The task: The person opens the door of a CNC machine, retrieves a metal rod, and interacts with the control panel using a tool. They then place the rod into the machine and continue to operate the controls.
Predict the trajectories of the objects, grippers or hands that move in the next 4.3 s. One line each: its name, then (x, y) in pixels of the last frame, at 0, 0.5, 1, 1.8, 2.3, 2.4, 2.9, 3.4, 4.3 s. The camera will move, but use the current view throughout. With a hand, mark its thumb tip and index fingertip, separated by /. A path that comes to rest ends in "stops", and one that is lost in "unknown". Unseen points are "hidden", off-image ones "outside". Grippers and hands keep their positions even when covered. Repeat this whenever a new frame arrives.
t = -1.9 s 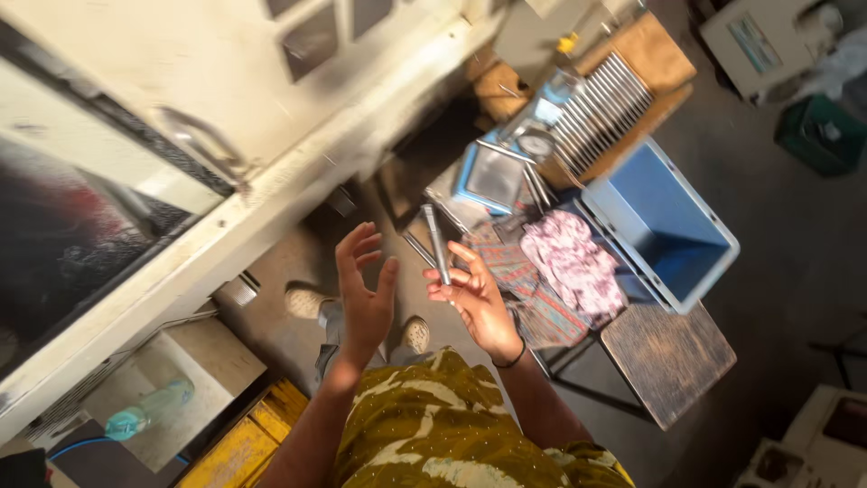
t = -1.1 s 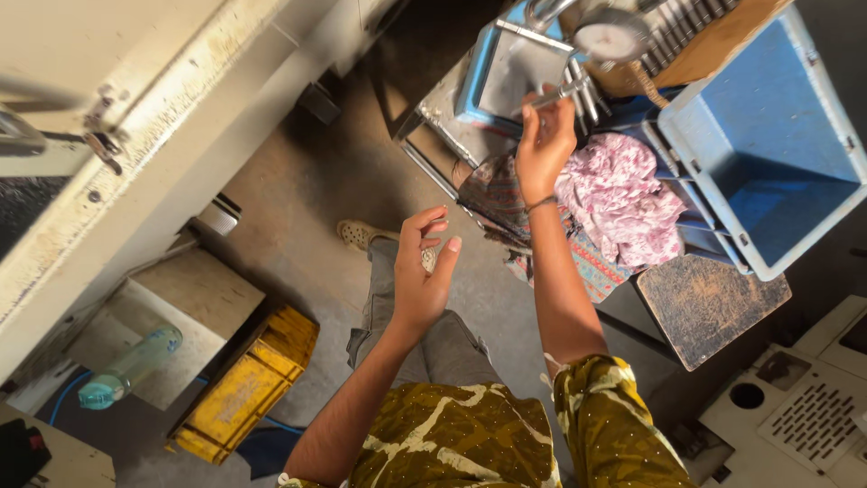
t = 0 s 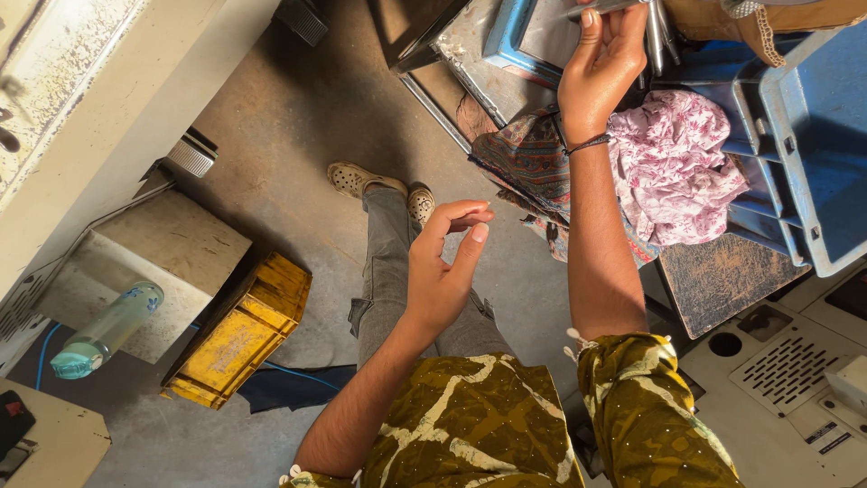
short steel rod: (606, 5) (600, 9) outside (562, 112) (519, 145) (511, 147) (462, 171) (226, 295) (184, 259)
flat dark metal snap gauge: hidden hidden hidden (527, 111) (494, 137) (492, 140) (432, 169) (228, 269) (145, 333)
left hand: (481, 229)/(482, 205) (476, 238)/(477, 214) (457, 240)/(459, 215) (522, 115)/(515, 80) (495, 127)/(492, 128) (493, 125)/(494, 125) (418, 143)/(437, 149) (182, 278)/(206, 246) (39, 338)/(133, 310)
right hand: (591, 10)/outside (588, 5)/outside (568, 4)/outside (546, 112)/(557, 85) (504, 156)/(528, 125) (496, 157)/(520, 133) (442, 178)/(452, 160) (255, 302)/(240, 292) (218, 237)/(173, 238)

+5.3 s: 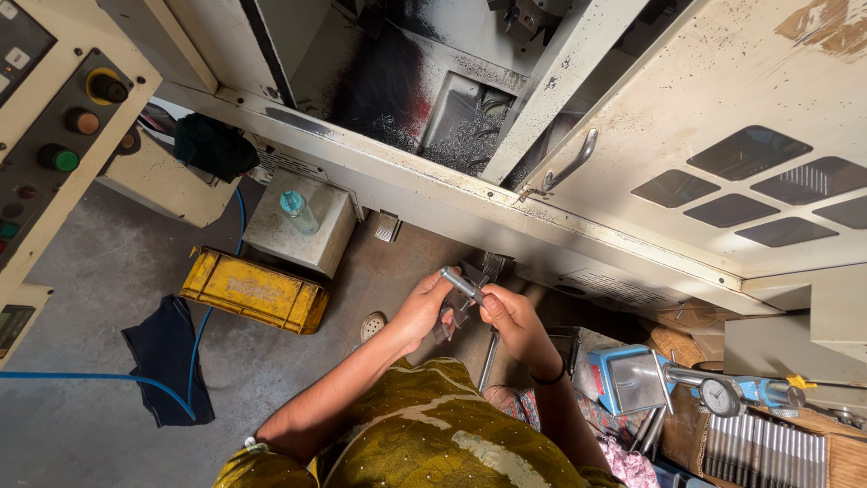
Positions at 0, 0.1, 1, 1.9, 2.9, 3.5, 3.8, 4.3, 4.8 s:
short steel rod: (471, 291) (471, 290) (515, 309) (474, 298) (482, 303) (470, 326) (463, 327) (455, 323) (448, 320)
left hand: (453, 274)/(464, 285) (452, 275)/(463, 285) (447, 268)/(462, 287) (449, 273)/(464, 290) (446, 267)/(461, 292) (442, 263)/(461, 277) (440, 266)/(461, 278) (441, 268)/(461, 285) (434, 266)/(453, 279)
right hand: (488, 299)/(482, 314) (485, 297)/(484, 318) (520, 313)/(504, 319) (483, 308)/(472, 312) (497, 314)/(493, 324) (479, 336)/(473, 320) (471, 336)/(468, 322) (462, 326)/(464, 331) (452, 332)/(445, 317)

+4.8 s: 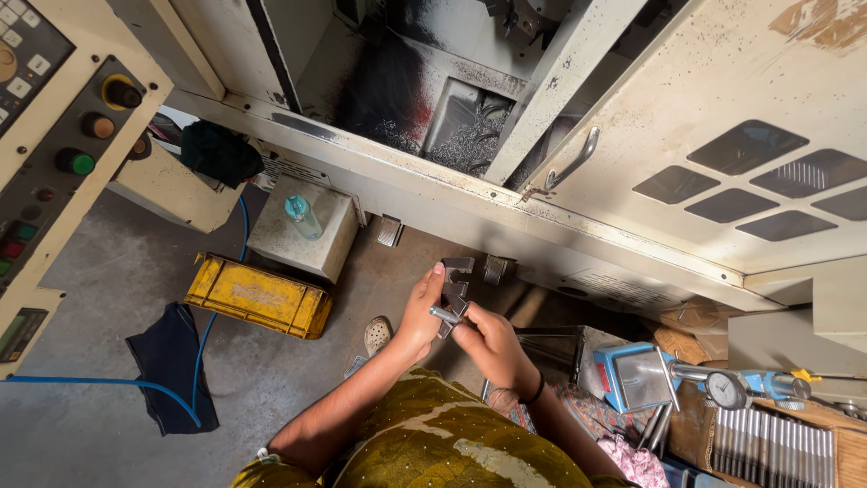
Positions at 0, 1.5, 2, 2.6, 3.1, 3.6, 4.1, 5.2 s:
short steel rod: (452, 319) (482, 296) (479, 307) (480, 309) (534, 333) (524, 329) (482, 315) (476, 308)
flat dark metal snap gauge: (454, 294) (455, 310) (465, 326) (462, 321) (509, 333) (505, 332) (469, 327) (459, 322)
left hand: (438, 267)/(456, 280) (442, 274)/(459, 290) (458, 289)/(470, 304) (459, 288)/(473, 302) (514, 306)/(519, 327) (510, 303)/(514, 322) (466, 296)/(479, 307) (453, 288)/(473, 295)
right hand: (457, 330)/(449, 316) (482, 303)/(485, 290) (487, 316)/(495, 310) (491, 324)/(500, 317) (537, 347)/(549, 346) (530, 340)/(535, 336) (496, 323)/(497, 318) (488, 316)/(487, 309)

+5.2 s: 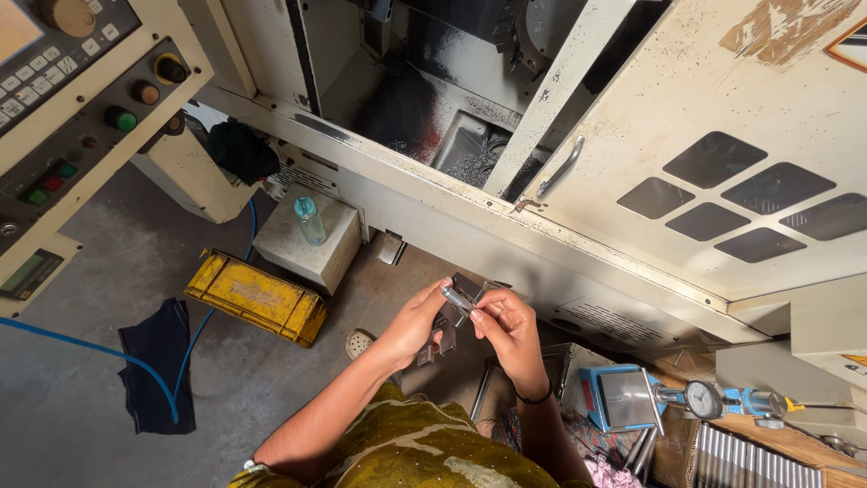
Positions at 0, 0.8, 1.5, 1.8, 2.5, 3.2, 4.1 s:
short steel rod: (465, 305) (488, 308) (486, 301) (481, 299) (456, 264) (403, 253) (229, 29)
flat dark metal snap gauge: (447, 317) (438, 308) (436, 312) (432, 312) (376, 300) (265, 292) (133, 254)
left hand: (444, 284)/(463, 294) (432, 273)/(447, 290) (435, 274)/(449, 295) (431, 272)/(443, 299) (367, 267)/(381, 288) (236, 254)/(268, 273) (79, 219)/(133, 231)
right hand: (476, 313)/(475, 307) (500, 312)/(492, 304) (497, 308)/(486, 297) (494, 303)/(479, 291) (461, 276)/(453, 262) (398, 262)/(393, 273) (189, 12)/outside

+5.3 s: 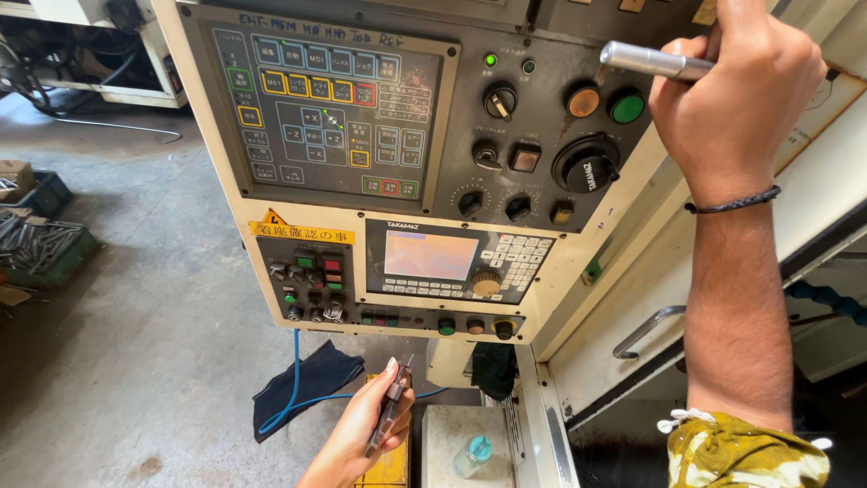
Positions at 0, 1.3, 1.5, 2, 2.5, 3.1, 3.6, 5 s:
short steel rod: (667, 64) (603, 97) (596, 81) (599, 80) (595, 85) (595, 80) (592, 81) (588, 87)
left hand: (390, 361)/(402, 391) (392, 355)/(403, 384) (398, 357)/(409, 383) (395, 359)/(403, 385) (395, 361)/(405, 387) (395, 362)/(405, 389) (394, 369)/(404, 395) (398, 376)/(409, 407)
right hand: (714, 59)/(707, 39) (638, 76)/outside (631, 70)/outside (630, 66)/outside (625, 72)/outside (628, 72)/outside (620, 66)/outside (622, 75)/outside

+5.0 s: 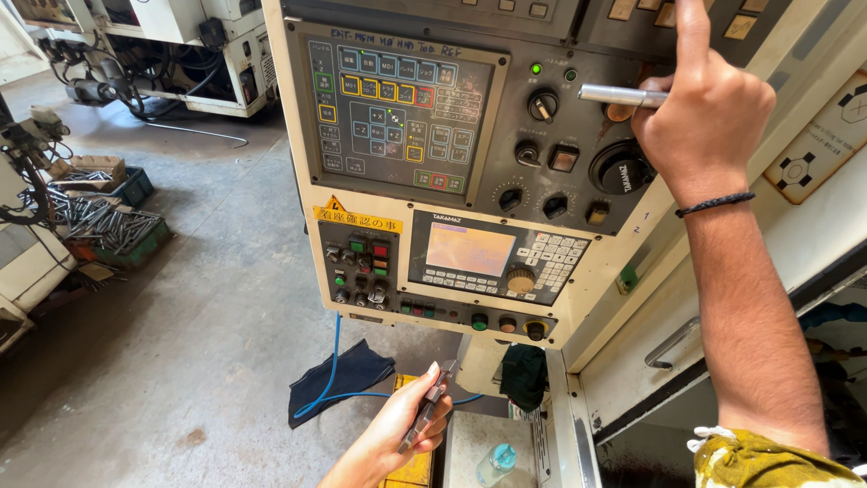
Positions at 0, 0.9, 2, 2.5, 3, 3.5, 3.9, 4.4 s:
short steel rod: (634, 96) (622, 124) outside hidden outside outside (763, 331) (661, 182)
flat dark metal snap gauge: (425, 408) (428, 411) (500, 471) outside outside (427, 460) (428, 438) (433, 428)
left hand: (433, 365)/(441, 396) (434, 369)/(441, 397) (524, 448)/(513, 475) outside outside (454, 420)/(444, 457) (442, 396)/(444, 425) (437, 384)/(447, 413)
right hand: (669, 86)/outside (660, 109)/(680, 26) outside outside outside outside/(752, 468) (750, 317)/(806, 277) (692, 170)/(742, 103)

